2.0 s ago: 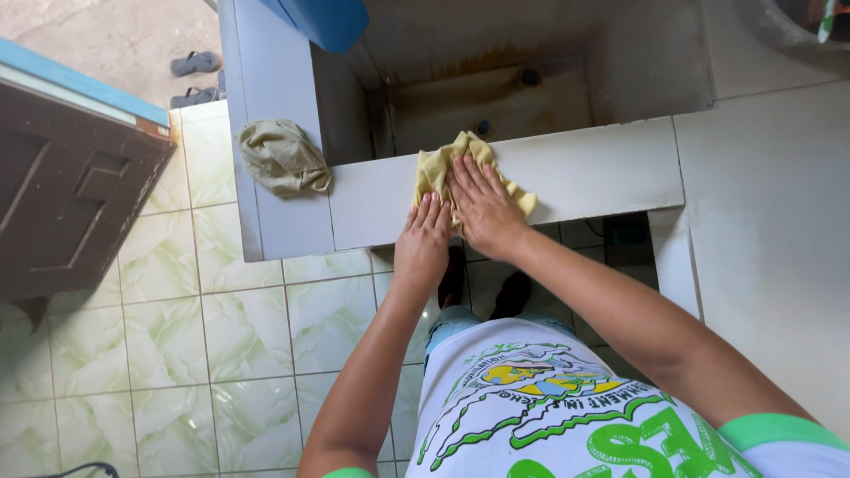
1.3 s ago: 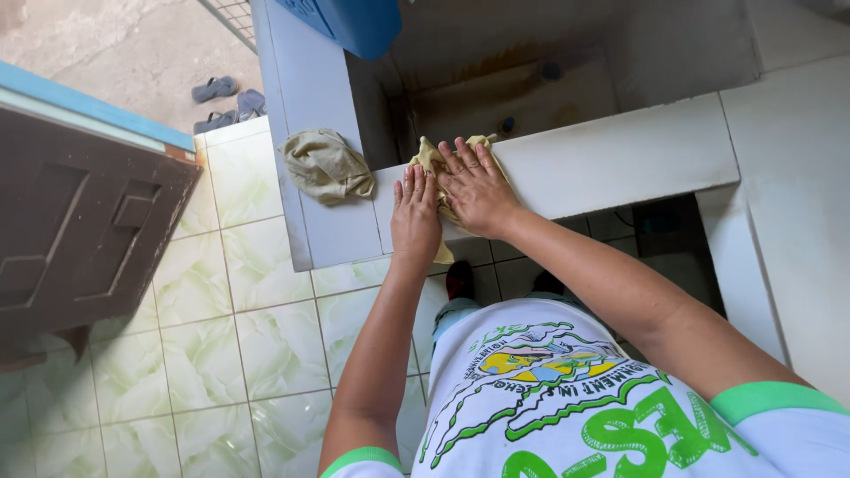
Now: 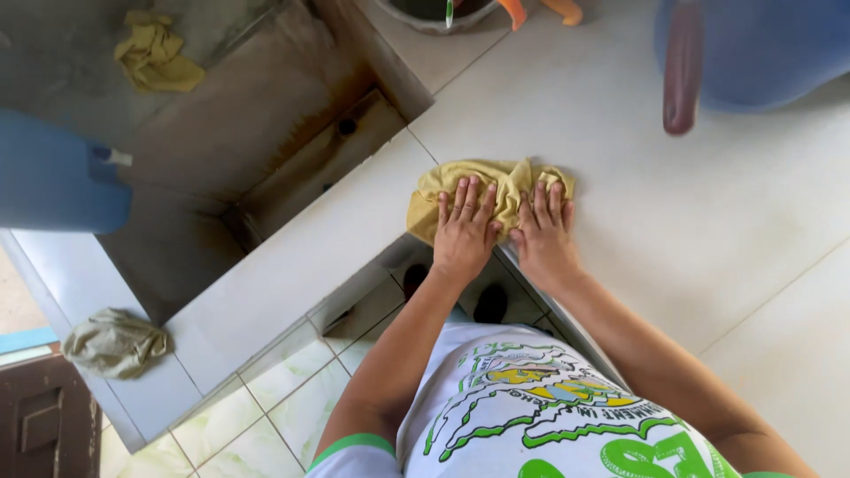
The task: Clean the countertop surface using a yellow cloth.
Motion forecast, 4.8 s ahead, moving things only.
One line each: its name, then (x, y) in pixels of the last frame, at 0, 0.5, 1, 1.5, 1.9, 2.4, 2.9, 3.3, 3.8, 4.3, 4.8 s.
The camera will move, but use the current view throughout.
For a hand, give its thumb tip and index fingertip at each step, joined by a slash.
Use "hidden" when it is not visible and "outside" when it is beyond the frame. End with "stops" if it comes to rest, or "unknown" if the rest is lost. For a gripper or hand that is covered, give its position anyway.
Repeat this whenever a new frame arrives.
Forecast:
yellow cleaning cloth: (489, 197) (499, 69) (518, 102) (590, 248) (677, 280) (754, 294) (665, 266) (758, 203) outside (777, 160) (642, 236)
left hand: (498, 221)/(492, 182) (507, 63)/(506, 29) (510, 129)/(517, 115) (584, 212)/(583, 208) (705, 251)/(725, 253) (758, 226)/(773, 231) (625, 292)/(659, 253) (737, 206)/(765, 180) outside (722, 184)/(746, 167) (587, 277)/(609, 251)
right hand: (512, 231)/(521, 194) (518, 67)/(528, 33) (540, 138)/(540, 139) (635, 264)/(634, 272) (708, 296)/(750, 280) (736, 326)/(788, 305) (628, 305)/(666, 278) (734, 229)/(760, 212) outside (742, 215)/(758, 201) (620, 293)/(630, 271)

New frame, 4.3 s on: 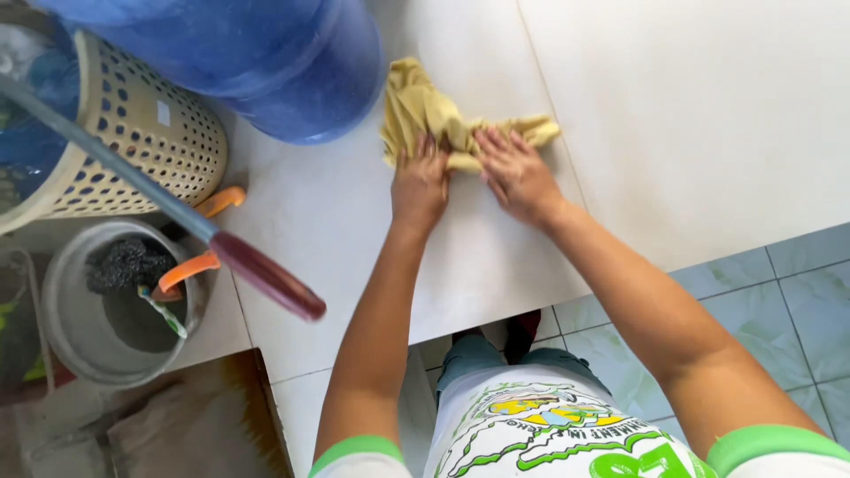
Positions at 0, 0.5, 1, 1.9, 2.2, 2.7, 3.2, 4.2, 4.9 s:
yellow cleaning cloth: (449, 127) (463, 268) (453, 143) (536, 212) (565, 223) (535, 46) outside (604, 235) (573, 98)
left hand: (453, 170)/(447, 146) (483, 325)/(467, 295) (454, 164)/(442, 133) (530, 238)/(530, 210) (565, 271)/(550, 239) (528, 67)/(521, 43) outside (612, 287)/(605, 258) (574, 124)/(568, 97)
right hand: (484, 174)/(479, 156) (506, 319)/(490, 299) (470, 165)/(458, 143) (588, 244)/(575, 222) (584, 267)/(570, 237) (540, 72)/(534, 41) unknown

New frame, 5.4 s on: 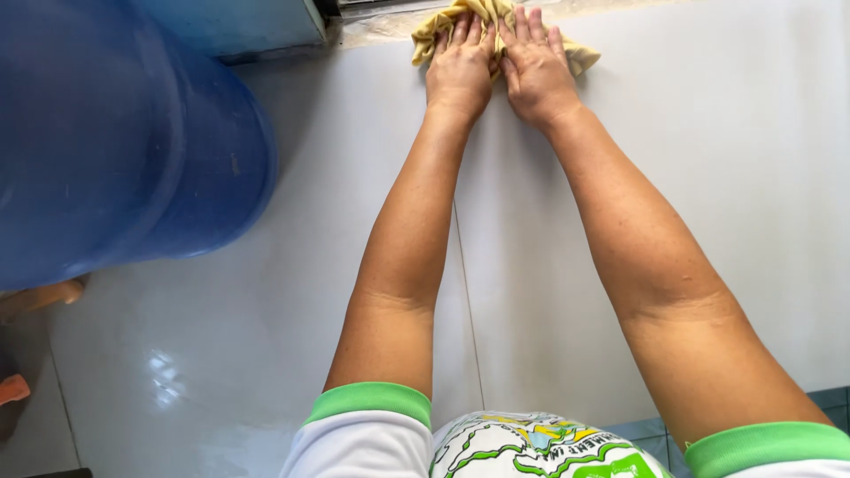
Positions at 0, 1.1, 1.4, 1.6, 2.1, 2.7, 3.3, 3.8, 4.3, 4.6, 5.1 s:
yellow cleaning cloth: (497, 37) (596, 448) (639, 430) (579, 388) (559, 147) (559, 69) (580, 342) (608, 340) (598, 100) (585, 41) (591, 172)
left hand: (494, 60)/(493, 22) (602, 477)/(583, 454) (623, 415)/(607, 368) (584, 437)/(581, 386) (562, 187)/(556, 139) (537, 101)/(558, 69) (557, 377)/(572, 348) (601, 369)/(606, 334) (596, 127)/(594, 90) (585, 58)/(589, 21) (578, 200)/(589, 174)
right hand: (504, 63)/(498, 26) (667, 468)/(649, 459) (672, 409)/(693, 371) (595, 420)/(587, 390) (561, 172)/(562, 127) (570, 102)/(565, 66) (609, 381)/(593, 357) (615, 367)/(610, 333) (604, 124)/(601, 86) (593, 57)/(593, 19) (625, 205)/(605, 178)

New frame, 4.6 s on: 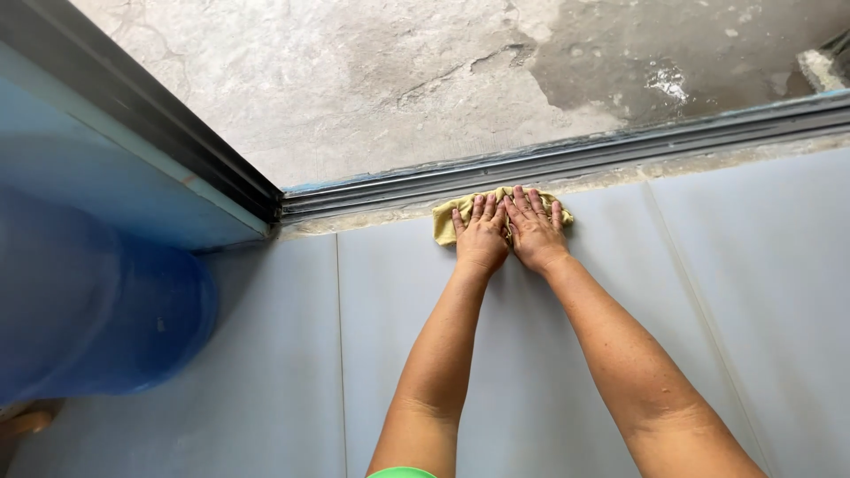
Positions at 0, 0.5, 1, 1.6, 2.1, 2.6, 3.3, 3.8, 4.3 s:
yellow cleaning cloth: (502, 212) (513, 321) outside (542, 383) (511, 215) (523, 249) outside outside (499, 303)
left hand: (504, 225)/(503, 198) (507, 347)/(513, 323) outside (549, 412)/(539, 377) (519, 235)/(513, 209) (516, 273)/(519, 260) outside outside (496, 320)/(500, 293)
right hand: (511, 223)/(506, 196) (551, 352)/(525, 326) outside (557, 417)/(548, 377) (524, 230)/(518, 205) (547, 277)/(529, 255) outside outside (518, 331)/(499, 307)

